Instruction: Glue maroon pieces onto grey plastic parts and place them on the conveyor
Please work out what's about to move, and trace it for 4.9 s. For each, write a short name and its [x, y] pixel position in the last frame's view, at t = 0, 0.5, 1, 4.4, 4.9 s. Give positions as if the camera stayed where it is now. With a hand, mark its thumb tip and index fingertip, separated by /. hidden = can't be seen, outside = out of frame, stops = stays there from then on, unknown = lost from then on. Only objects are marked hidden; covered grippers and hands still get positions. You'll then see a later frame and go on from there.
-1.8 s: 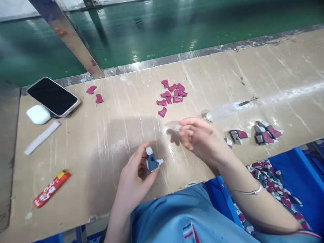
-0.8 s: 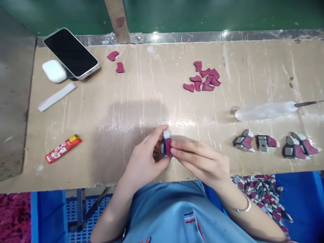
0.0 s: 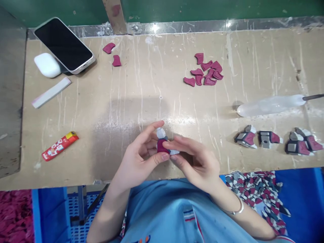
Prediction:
translucent glue bottle with needle tip: [272, 105] [272, 105] [272, 105] [207, 212] [137, 180]
blue-grey plastic part: [164, 143] [164, 141] [183, 149] hidden hidden
red glue tube: [60, 146] [60, 146] [60, 146] [66, 239] [112, 174]
left hand: [170, 153]/[165, 124] [168, 148]/[163, 125] [185, 156]/[175, 145] outside/[78, 220] [106, 172]/[112, 170]
right hand: [170, 154]/[167, 140] [170, 153]/[183, 149] [183, 155]/[180, 148] [195, 172]/[193, 148] unknown

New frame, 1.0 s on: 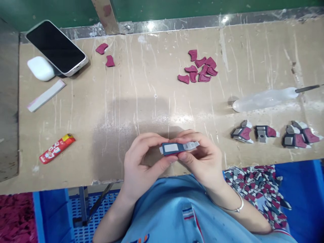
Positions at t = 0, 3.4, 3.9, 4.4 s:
translucent glue bottle with needle tip: [266, 99] [197, 208] [134, 180] [118, 173]
red glue tube: [57, 148] [66, 240] [112, 175] [114, 168]
left hand: [179, 154]/[170, 143] outside/[77, 221] [106, 173]/[112, 171] [112, 164]/[116, 163]
right hand: [176, 152]/[174, 146] [189, 169]/[188, 146] unknown

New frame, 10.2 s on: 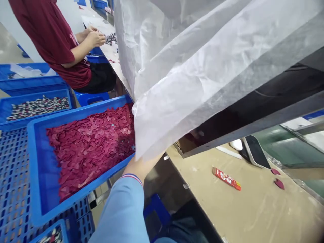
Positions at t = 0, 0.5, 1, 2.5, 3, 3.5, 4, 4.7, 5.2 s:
grey part with maroon panel: hidden [176, 118] outside outside outside outside outside outside outside

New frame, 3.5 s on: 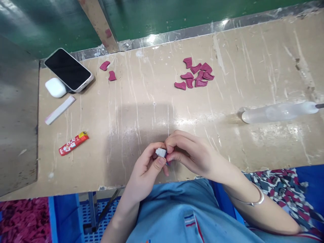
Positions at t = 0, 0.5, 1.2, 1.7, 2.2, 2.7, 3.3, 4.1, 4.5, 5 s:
grey part with maroon panel: [163, 155] [165, 158] [163, 155] [166, 156] [165, 153] [166, 152] [165, 152] [170, 150] [168, 147] [167, 148]
left hand: [167, 154]/[169, 153] [167, 157]/[168, 156] [168, 153]/[167, 152] [170, 154]/[168, 156] [168, 152]/[168, 152] [173, 150]/[171, 149] [167, 150]/[170, 150] [164, 154]/[169, 147] [161, 151]/[169, 148] [166, 152]/[170, 149]
right hand: [163, 152]/[169, 159] [166, 153]/[171, 164] [167, 154]/[168, 163] [173, 154]/[172, 165] [171, 153]/[173, 165] [171, 152]/[170, 158] [173, 152]/[169, 157] [168, 155]/[166, 156] [168, 152]/[167, 157] [165, 154]/[164, 159]

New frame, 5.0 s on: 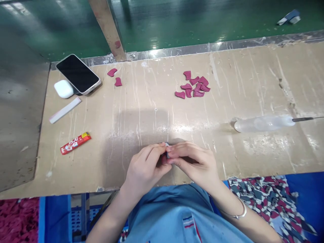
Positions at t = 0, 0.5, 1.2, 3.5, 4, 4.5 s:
blue-grey plastic part: [291, 18] [291, 18] [291, 18] [291, 18] outside [172, 159]
right hand: [165, 156]/[164, 161] [165, 154]/[165, 158] [165, 155]/[165, 159] [175, 51]/[165, 49] [143, 11]/[151, 11] [169, 140]/[156, 139]

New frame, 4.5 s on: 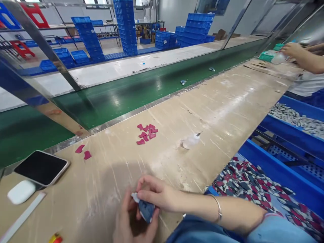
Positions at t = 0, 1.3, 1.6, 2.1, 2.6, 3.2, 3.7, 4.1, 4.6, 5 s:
translucent glue bottle with needle tip: [190, 141] [174, 172] [173, 172] [175, 173] [174, 173] [177, 177] [178, 175] [178, 175] [178, 173] [181, 172]
blue-grey plastic part: [145, 208] [149, 196] [150, 196] [151, 196] [151, 196] [150, 197] [149, 197] [150, 197] stops
left hand: [152, 202]/[135, 187] [155, 199]/[143, 179] [155, 201]/[144, 179] [155, 204]/[145, 178] [155, 204]/[145, 178] [154, 206]/[143, 179] [154, 204]/[143, 179] [155, 205]/[144, 179] stops
right hand: [137, 192]/[136, 192] [168, 177]/[164, 170] [166, 180]/[162, 170] [168, 183]/[163, 171] [167, 183]/[163, 171] [171, 185]/[163, 177] unknown

